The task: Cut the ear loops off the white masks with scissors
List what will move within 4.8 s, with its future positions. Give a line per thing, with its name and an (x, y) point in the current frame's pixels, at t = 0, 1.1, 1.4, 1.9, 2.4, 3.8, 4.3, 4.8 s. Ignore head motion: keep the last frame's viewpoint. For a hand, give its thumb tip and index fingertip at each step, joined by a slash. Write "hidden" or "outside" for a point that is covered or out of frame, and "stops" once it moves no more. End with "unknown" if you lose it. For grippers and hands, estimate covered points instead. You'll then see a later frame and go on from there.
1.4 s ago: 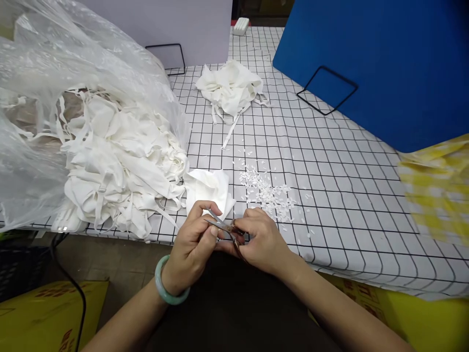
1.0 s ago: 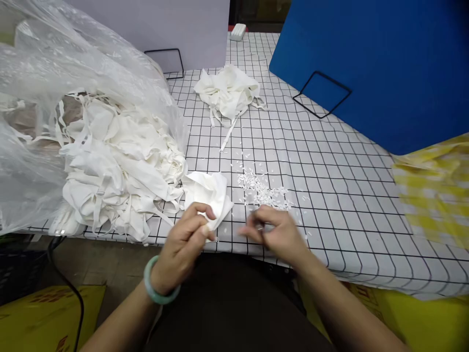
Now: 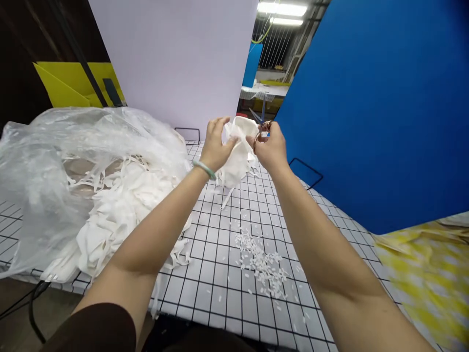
metal scissors: (262, 123) (253, 251) (242, 260) (222, 256) (234, 286) (210, 238) (201, 261) (194, 226)
white cloth mask: (239, 149) (234, 163) stops
white cloth mask: hidden (166, 225) (193, 250) (193, 245) (198, 267) (190, 254) (191, 252) (186, 259)
left hand: (239, 145)/(237, 130) (197, 239)/(201, 242) (180, 260)/(190, 252) (179, 234)/(187, 229) (205, 276)/(206, 275) (204, 294)/(202, 281) (185, 270)/(189, 277) (180, 276)/(184, 285)
right hand: (246, 145)/(254, 138) (236, 259)/(242, 258) (226, 266)/(233, 262) (211, 263)/(219, 260) (210, 298)/(223, 289) (200, 256)/(206, 244) (189, 275)/(197, 258) (181, 244)/(193, 235)

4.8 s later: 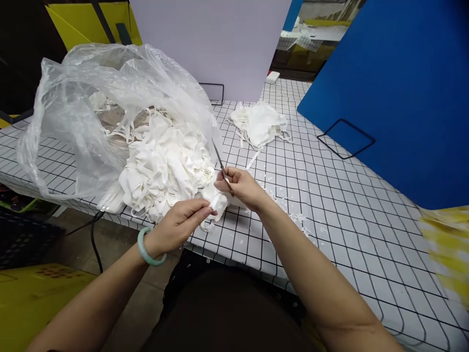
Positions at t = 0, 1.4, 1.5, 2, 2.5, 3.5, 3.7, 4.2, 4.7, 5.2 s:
metal scissors: (224, 172) (265, 235) (265, 235) (265, 235) (285, 247) (226, 206) (258, 229) (302, 236) (247, 222) (250, 208)
white cloth mask: (216, 198) (241, 194) (242, 195) (242, 195) (253, 200) (227, 225) (232, 219) (241, 221) (229, 207) (232, 209)
left hand: (213, 208)/(215, 218) (255, 216)/(254, 233) (256, 217)/(257, 234) (257, 222)/(265, 236) (281, 231)/(285, 244) (207, 186)/(212, 189) (202, 181)/(206, 186) (201, 198)/(208, 199) (220, 206)/(217, 214) (233, 218)/(235, 230)
right hand: (211, 186)/(222, 181) (253, 246)/(274, 251) (252, 245)/(275, 252) (253, 244)/(276, 254) (273, 247)/(294, 266) (231, 216)/(231, 210) (246, 237)/(249, 231) (270, 237)/(280, 235) (228, 229)/(238, 219) (229, 215)/(239, 208)

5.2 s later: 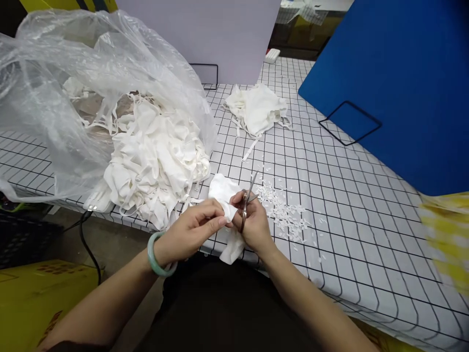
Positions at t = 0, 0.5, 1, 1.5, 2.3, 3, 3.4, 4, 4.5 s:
metal scissors: (246, 202) (253, 223) (264, 232) (263, 230) (284, 239) (263, 179) (283, 112) (204, 166) (248, 233)
white cloth mask: (226, 207) (231, 231) (232, 208) (232, 202) (233, 202) (229, 196) (265, 90) (259, 106) (259, 106)
white cloth mask: hidden hidden hidden hidden hidden hidden hidden (183, 168) (217, 205)
left hand: (228, 216)/(230, 228) (235, 205)/(241, 217) (250, 216)/(257, 228) (253, 218)/(261, 231) (275, 224)/(280, 236) (239, 168)/(240, 174) (251, 147)/(264, 139) (198, 203)/(203, 205) (217, 186)/(214, 196)
right hand: (224, 211)/(234, 203) (237, 235)/(248, 230) (248, 239)/(272, 248) (247, 238)/(270, 249) (271, 239)/(290, 259) (244, 177)/(250, 172) (264, 122)/(273, 118) (197, 179)/(204, 176) (233, 234)/(243, 231)

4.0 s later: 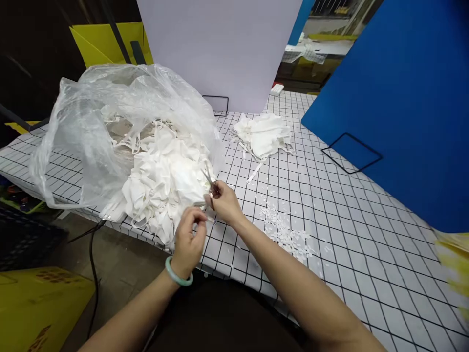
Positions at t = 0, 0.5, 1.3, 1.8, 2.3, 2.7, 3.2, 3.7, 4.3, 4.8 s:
metal scissors: (213, 186) (251, 255) (266, 207) (248, 226) (266, 290) (271, 247) (250, 234) (253, 239) (263, 259) (264, 261)
white cloth mask: (193, 186) (223, 224) (235, 226) (223, 210) (231, 217) (224, 220) (221, 218) (224, 217) (228, 222) (231, 222)
left hand: (206, 220)/(210, 222) (224, 206)/(220, 215) (229, 209)/(233, 202) (231, 236)/(239, 239) (248, 242)/(249, 239) (240, 247)/(241, 250) (223, 227)/(227, 239) (233, 228)/(242, 241) (249, 241)/(256, 257) (252, 247)/(261, 260)
right hand: (205, 197)/(212, 195) (236, 255)/(247, 253) (249, 208)/(255, 202) (250, 236)/(256, 234) (244, 281)/(255, 287) (248, 250)/(254, 247) (236, 240)/(238, 234) (230, 242)/(233, 244) (246, 271)/(268, 278) (247, 271)/(273, 283)

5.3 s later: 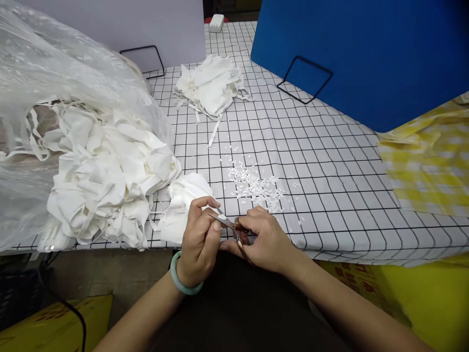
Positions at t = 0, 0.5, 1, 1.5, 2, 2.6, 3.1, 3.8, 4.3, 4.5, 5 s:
metal scissors: (234, 226) (254, 224) (257, 212) (245, 209) (249, 207) (244, 211) (214, 181) (211, 196) (231, 218) (233, 219) (235, 219)
white cloth mask: (183, 203) (187, 207) (210, 212) (193, 188) (205, 188) (205, 187) (203, 192) (194, 189) (192, 194) stops
left hand: (216, 221)/(224, 235) (240, 214)/(246, 227) (190, 219)/(196, 222) (146, 163)/(148, 162) (181, 252)/(180, 258) (176, 193)/(170, 203) (180, 222)/(179, 227) (184, 213)/(204, 226) (208, 210)/(219, 226) (213, 212)/(223, 228) (218, 215)/(228, 229)
right hand: (217, 244)/(248, 244) (238, 232)/(265, 243) (235, 226)/(242, 217) (227, 219)/(236, 212) (228, 214)/(237, 209) (224, 215)/(232, 210) (193, 196)/(197, 193) (186, 218)/(196, 212) (217, 240)/(235, 233) (219, 241)/(238, 235) (219, 239)/(248, 236)

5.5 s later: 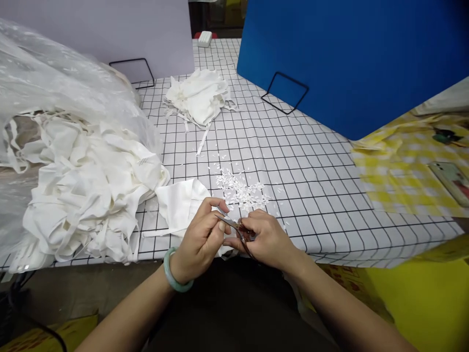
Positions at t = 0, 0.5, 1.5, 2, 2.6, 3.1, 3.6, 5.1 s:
metal scissors: (237, 227) (272, 219) (185, 139) (191, 157) (221, 214) (217, 200) (199, 177) (215, 226)
white cloth mask: (181, 205) (185, 206) (196, 98) stops
white cloth mask: hidden hidden (134, 170) (127, 175) (187, 238) (186, 233) (177, 246) (172, 229)
left hand: (224, 221)/(231, 236) (221, 209)/(216, 222) (198, 187)/(203, 187) (154, 201)/(133, 187) (177, 187)/(181, 182) (178, 175)/(182, 176) (160, 230)/(174, 226) (189, 219)/(202, 232)
right hand: (222, 241)/(250, 243) (245, 230)/(254, 216) (174, 148)/(181, 140) (168, 194)/(180, 179) (204, 237)/(216, 228) (192, 210)/(209, 199) (181, 205)/(190, 189) (203, 245)/(225, 239)

